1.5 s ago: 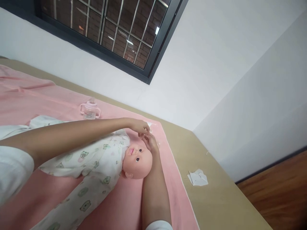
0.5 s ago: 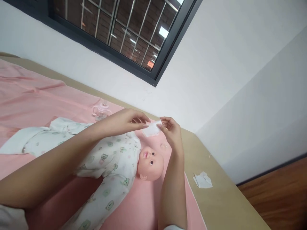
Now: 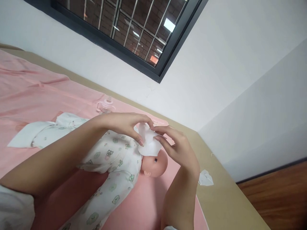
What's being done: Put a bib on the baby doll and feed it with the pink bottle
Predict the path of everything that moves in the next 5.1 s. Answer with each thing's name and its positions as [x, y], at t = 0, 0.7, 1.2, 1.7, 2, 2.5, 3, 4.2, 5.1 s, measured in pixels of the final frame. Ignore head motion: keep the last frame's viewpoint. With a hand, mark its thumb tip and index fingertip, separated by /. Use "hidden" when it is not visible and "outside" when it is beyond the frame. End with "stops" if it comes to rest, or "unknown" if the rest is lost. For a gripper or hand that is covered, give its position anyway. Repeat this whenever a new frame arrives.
white tissue: [149, 141] [152, 139] [153, 128] [144, 152] [144, 154] [143, 152] [143, 150] [149, 149] [147, 149]
left hand: [145, 143]/[152, 131] [151, 140]/[144, 138] [158, 123]/[153, 121] [147, 149]/[144, 147] [146, 153]/[143, 148] [142, 150]/[141, 144] [142, 146]/[141, 142] [146, 145]/[144, 145] [144, 144]/[142, 144]
right hand: [157, 135]/[149, 129] [165, 129]/[167, 110] [166, 123]/[177, 105] [160, 132]/[158, 129] [156, 137]/[155, 135] stops

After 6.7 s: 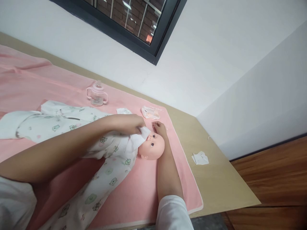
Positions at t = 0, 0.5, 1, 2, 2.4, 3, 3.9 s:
left hand: [136, 131]/[135, 132] [135, 128]/[134, 128] [136, 127]/[134, 127] [136, 127]/[138, 130] [136, 127]/[139, 130] [134, 132]/[139, 137] [138, 128]/[137, 130]

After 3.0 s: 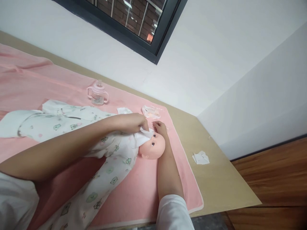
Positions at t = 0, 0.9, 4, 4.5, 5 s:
white tissue: [143, 137] [143, 132] [152, 112] stops
pink baby bottle with handles: [98, 95] [98, 95] [99, 94] [98, 96] [102, 88]
clear bottle cap: hidden hidden [161, 121] [164, 125] [167, 130]
left hand: [135, 131]/[139, 136] [138, 127]/[138, 129] [102, 97]/[95, 88] [102, 97]/[95, 88] [107, 87]/[106, 76]
right hand: [155, 124]/[153, 123] [155, 124]/[153, 123] [166, 115]/[164, 113] unknown

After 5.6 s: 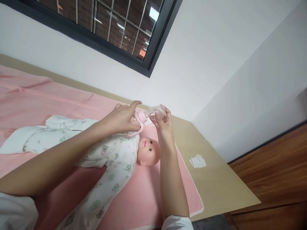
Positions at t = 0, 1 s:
clear bottle cap: [159, 112] [150, 111]
left hand: [137, 124]/[141, 103] [140, 127]/[143, 95]
right hand: [158, 111]/[161, 105] [136, 132]/[156, 99]

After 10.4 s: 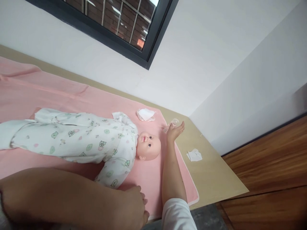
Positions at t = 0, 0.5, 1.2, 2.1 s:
pink baby bottle with handles: [167, 129] [169, 126] [142, 111] [133, 117]
clear bottle cap: [176, 122] [176, 121] [158, 106] [145, 115]
right hand: [172, 124]/[181, 120] [172, 119]/[181, 117] [148, 111]/[160, 96] [134, 118]/[140, 105]

